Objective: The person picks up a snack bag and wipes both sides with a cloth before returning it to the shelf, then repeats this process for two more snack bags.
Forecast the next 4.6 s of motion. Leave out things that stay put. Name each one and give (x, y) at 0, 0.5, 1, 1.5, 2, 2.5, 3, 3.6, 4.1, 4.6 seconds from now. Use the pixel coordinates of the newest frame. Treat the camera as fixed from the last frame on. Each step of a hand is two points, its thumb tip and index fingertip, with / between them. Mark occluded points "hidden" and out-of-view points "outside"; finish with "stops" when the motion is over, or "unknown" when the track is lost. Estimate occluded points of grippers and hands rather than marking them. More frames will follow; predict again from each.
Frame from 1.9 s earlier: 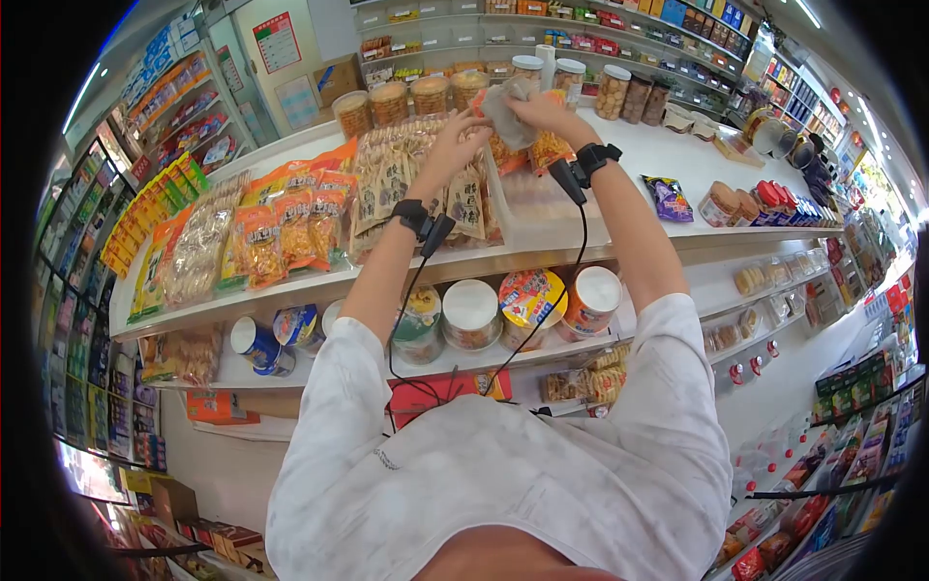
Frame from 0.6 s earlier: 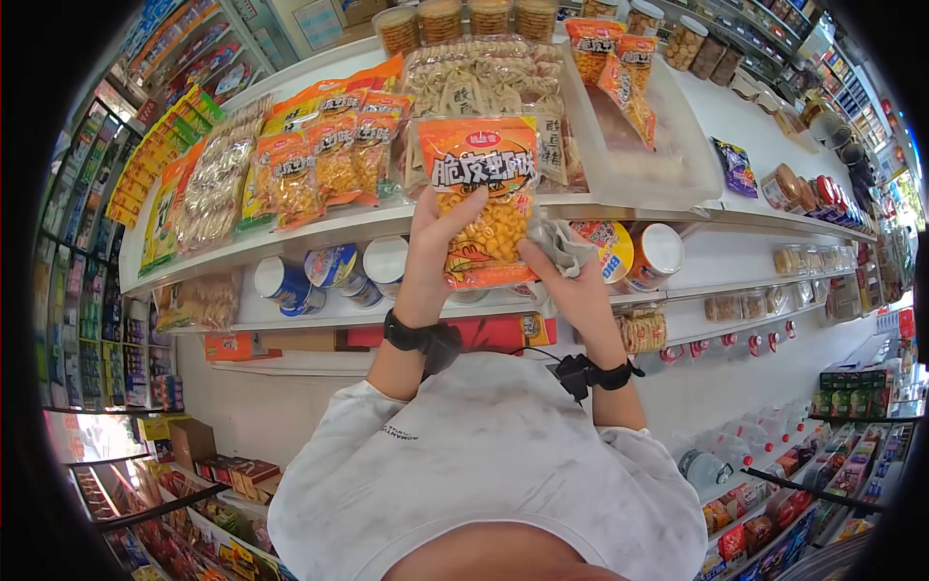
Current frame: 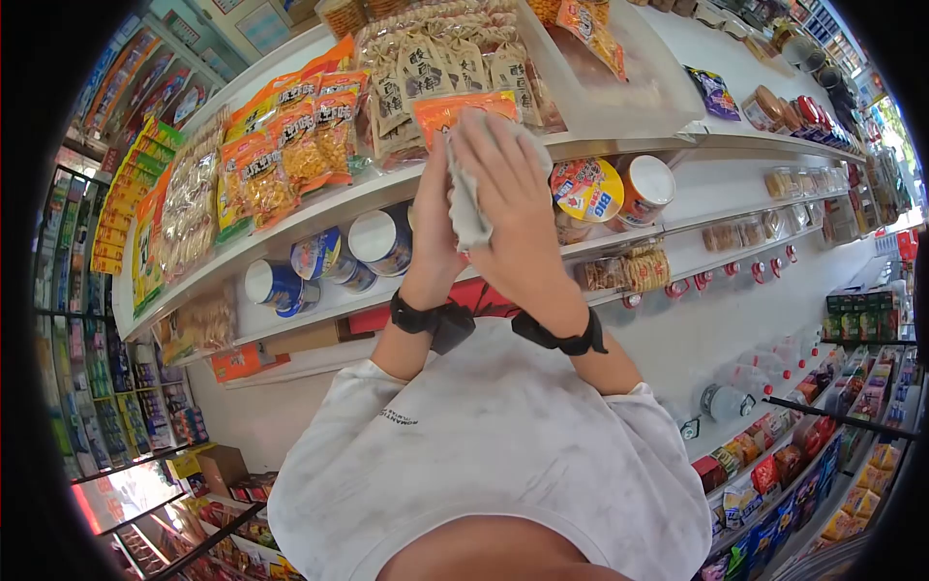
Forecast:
grey cleaning cloth: (486, 182) (570, 218) (605, 213) (530, 205) (540, 158) (603, 178) (513, 201) (492, 168) (491, 172) (561, 185)
orange snack bag: (467, 153) (427, 143) (534, 167) (526, 147) (505, 191) (520, 177) (495, 134) (537, 183) (445, 143) (499, 178)
left hand: (427, 141)/(467, 128) (367, 120)/(420, 97) (492, 130)/(474, 97) (450, 154)/(525, 137) (522, 213)/(520, 162) (489, 158)/(499, 137) (491, 135)/(484, 85) (444, 161)/(493, 149) (378, 145)/(437, 115) (462, 130)/(477, 127)
right hand: (472, 212)/(460, 138) (563, 228)/(567, 189) (564, 208)/(575, 175) (498, 210)/(506, 130) (531, 151)/(514, 83) (576, 139)/(563, 126) (498, 202)/(531, 114) (467, 207)/(445, 141) (480, 205)/(460, 142) (529, 194)/(535, 181)

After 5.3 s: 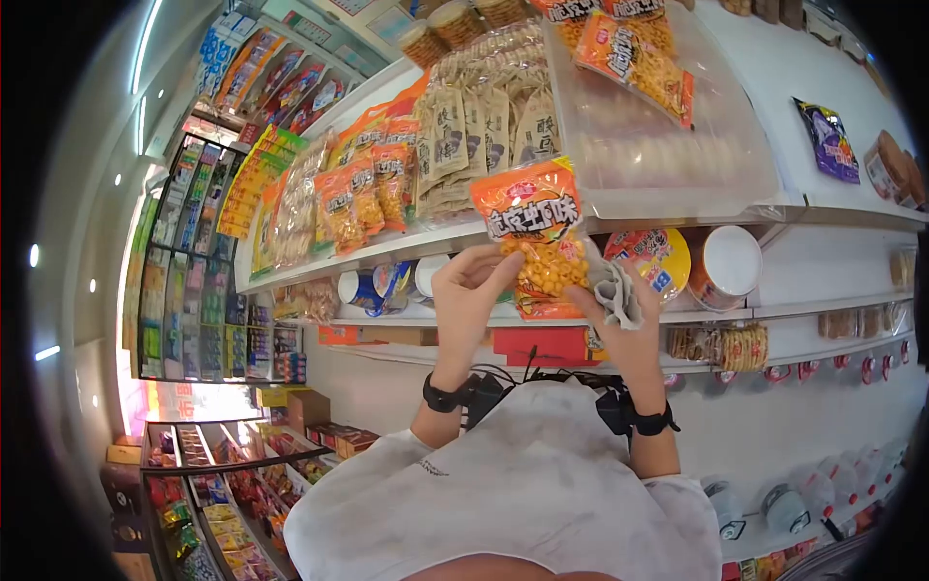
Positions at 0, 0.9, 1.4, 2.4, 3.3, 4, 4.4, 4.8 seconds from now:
grey cleaning cloth: (614, 289) (520, 277) (379, 307) (356, 253) (320, 256) (341, 217) (377, 245) (447, 189)
orange snack bag: (536, 237) (473, 223) (438, 220) (428, 220) (412, 224) (363, 177) (360, 170) (356, 166)
left hand: (515, 260)/(508, 248) (374, 275)/(380, 272) (346, 277)/(350, 276) (341, 289)/(345, 265) (335, 273)/(336, 254) (311, 224)/(301, 211) (317, 202)/(306, 191) (384, 181)/(393, 162)
right hand: (572, 291)/(596, 277) (503, 271)/(535, 243) (364, 285)/(378, 281) (347, 246)/(360, 235) (332, 277)/(310, 255) (329, 224)/(342, 202) (361, 248)/(385, 223) (425, 214)/(454, 154)

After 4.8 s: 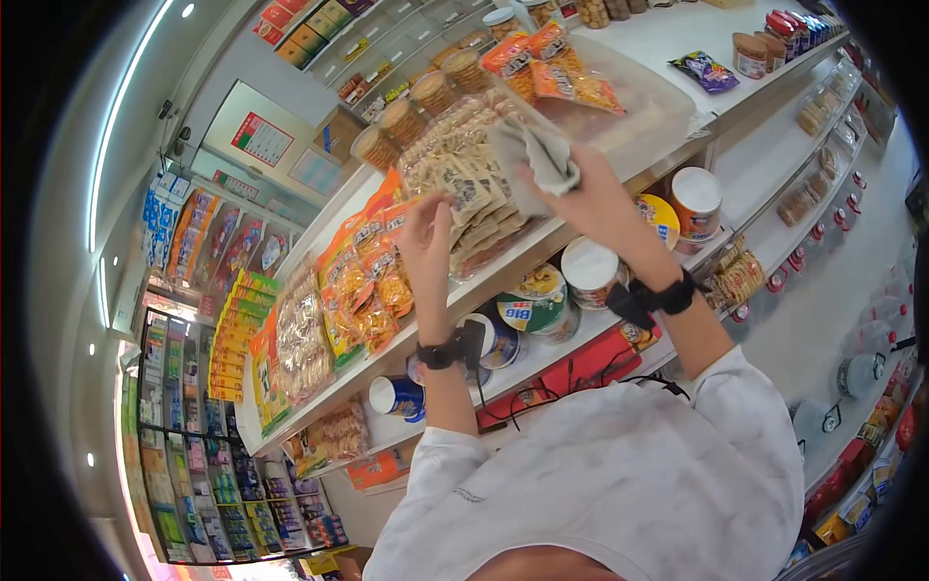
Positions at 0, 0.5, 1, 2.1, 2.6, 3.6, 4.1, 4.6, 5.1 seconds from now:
grey cleaning cloth: (533, 160) (654, 134) (700, 146) (506, 274) (402, 344) (358, 392) (422, 337) (355, 379) (413, 320)
orange snack bag: (578, 87) (578, 87) (569, 86) (457, 276) (461, 286) (413, 371) (435, 350) (405, 342) (384, 349)
left hand: (445, 207)/(444, 195) (573, 119)/(560, 96) (559, 77)/(549, 66) (406, 298)/(402, 274) (428, 338)/(416, 307) (351, 392)/(376, 359) (350, 371)/(367, 345) (351, 379)/(365, 344) (318, 386)/(328, 357)
right hand: (525, 180)/(526, 139) (652, 145)/(645, 113) (694, 151)/(693, 120) (481, 303)/(482, 287) (408, 343)/(372, 310) (361, 396)/(328, 370) (388, 328)/(397, 324) (355, 379)/(321, 357) (401, 298)/(412, 285)

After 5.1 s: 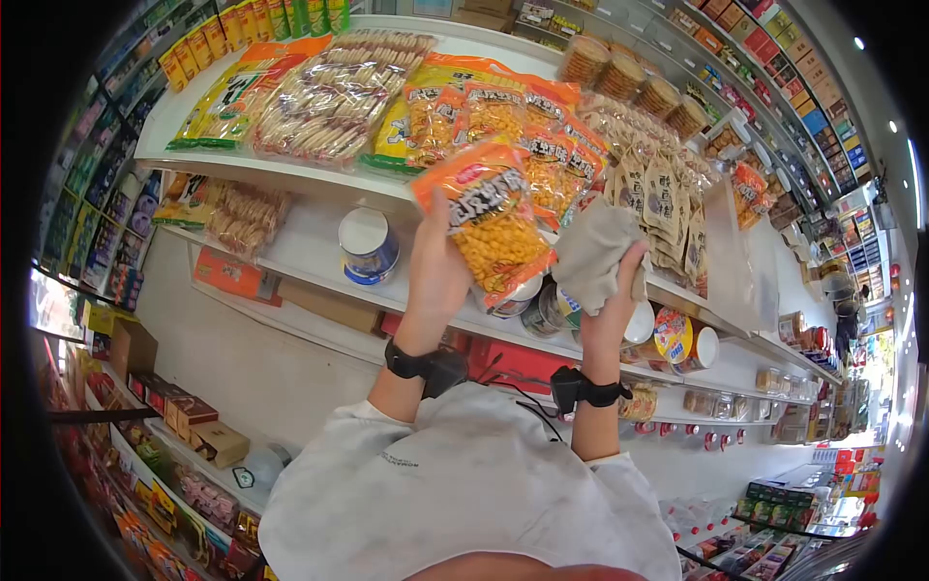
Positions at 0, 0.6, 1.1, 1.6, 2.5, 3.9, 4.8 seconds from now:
grey cleaning cloth: (597, 256) (560, 283) (589, 260) (621, 286) (691, 297) (627, 294) (598, 297)
orange snack bag: (488, 221) (501, 243) (525, 227) (567, 238) (631, 249) (586, 251) (582, 242)
left hand: (433, 192)/(468, 175) (456, 205)/(488, 201) (522, 266)/(513, 220) (539, 275)/(532, 237) (567, 284)/(548, 233) (559, 275)/(549, 215) (592, 311)/(575, 215)
right hand: (641, 247)/(619, 230) (541, 277)/(541, 263) (585, 248)/(580, 250) (599, 271)/(607, 262) (685, 283)/(686, 276) (612, 272)/(607, 259) (581, 291)/(585, 269)

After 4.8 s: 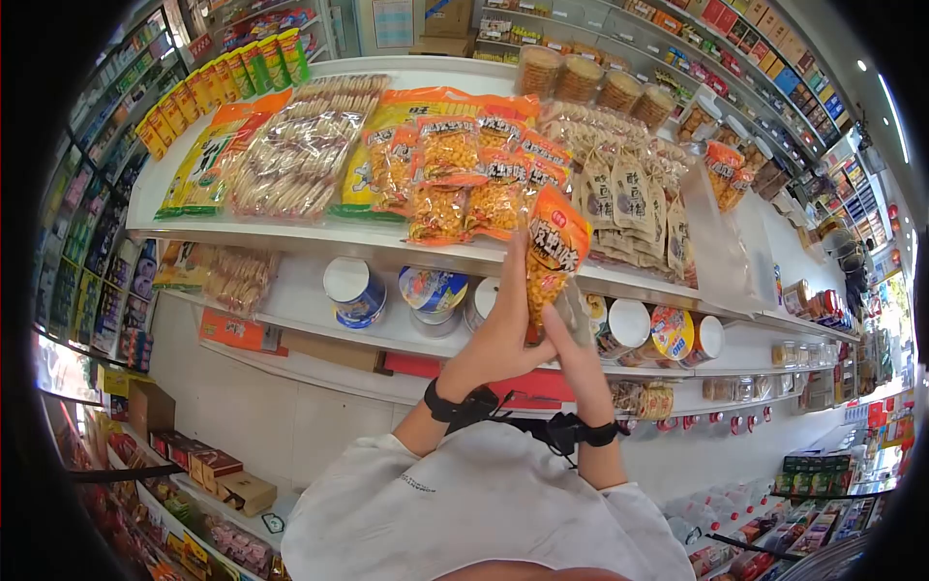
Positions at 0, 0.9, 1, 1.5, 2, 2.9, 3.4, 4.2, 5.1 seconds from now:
grey cleaning cloth: (572, 312) (593, 254) (607, 263) (725, 308) (773, 222) (773, 239) (819, 273) (656, 301) (559, 309)
orange snack bag: (552, 259) (526, 180) (534, 167) (541, 156) stops
orange snack bag: (736, 186) (736, 186) (736, 186) (736, 186) (742, 190) (724, 173) (753, 191) (564, 246) (501, 255)
left hand: (561, 330)/(525, 238) (554, 253)/(550, 211) (561, 231)/(559, 198) (620, 204)/(623, 185) (722, 215)/(722, 203) (736, 190)/(733, 179) (808, 231)/(807, 208) (600, 247)/(584, 219) (478, 251)/(466, 231)
right hand: (551, 311)/(556, 286) (574, 253)/(585, 237) (600, 255)/(612, 243) (725, 306)/(734, 290) (778, 222)/(771, 212) (774, 233)/(766, 227) (827, 270)/(809, 265) (635, 301)/(638, 289) (530, 292)/(529, 278)

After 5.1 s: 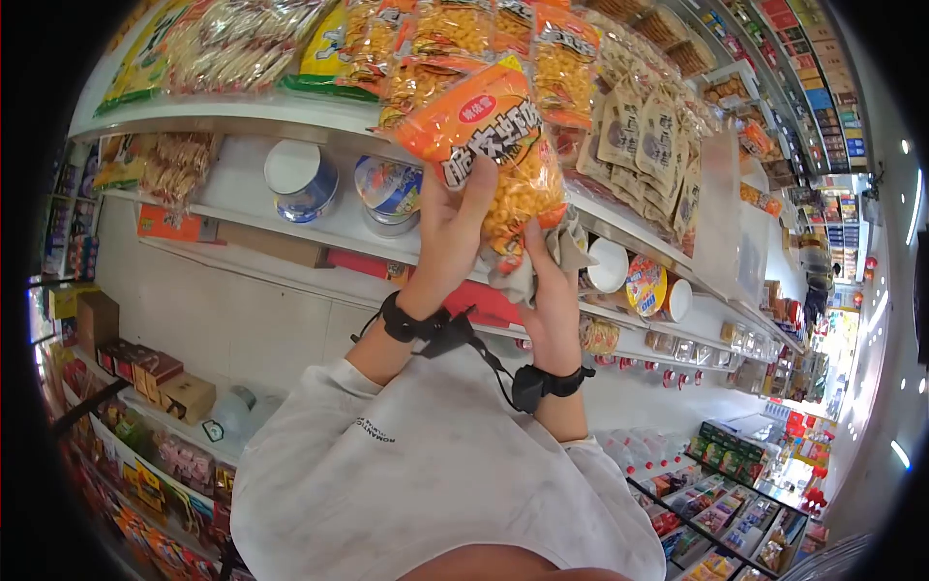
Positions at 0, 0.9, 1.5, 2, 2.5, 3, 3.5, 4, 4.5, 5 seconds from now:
grey cleaning cloth: (559, 254) (487, 265) (491, 264) (569, 244) (500, 228) (591, 244) (578, 236) (640, 276) (684, 298) (686, 324)
orange snack bag: (491, 163) (461, 142) (441, 202) (529, 170) (483, 220) (533, 225) (519, 240) (584, 264) (694, 287) (718, 308)
left hand: (478, 163)/(464, 130) (437, 151)/(476, 129) (448, 184)/(472, 145) (501, 217)/(444, 130) (462, 204)/(499, 173) (508, 213)/(473, 125) (478, 184)/(521, 179) (585, 272)/(571, 226) (654, 284)/(640, 254) (685, 303)/(676, 286)
right hand: (529, 227)/(527, 205) (452, 256)/(466, 181) (470, 246)/(499, 160) (539, 225)/(571, 179) (463, 234)/(468, 148) (587, 211)/(572, 183) (551, 228)/(580, 176) (609, 261)/(614, 259) (670, 305)/(667, 276) (680, 337)/(679, 303)

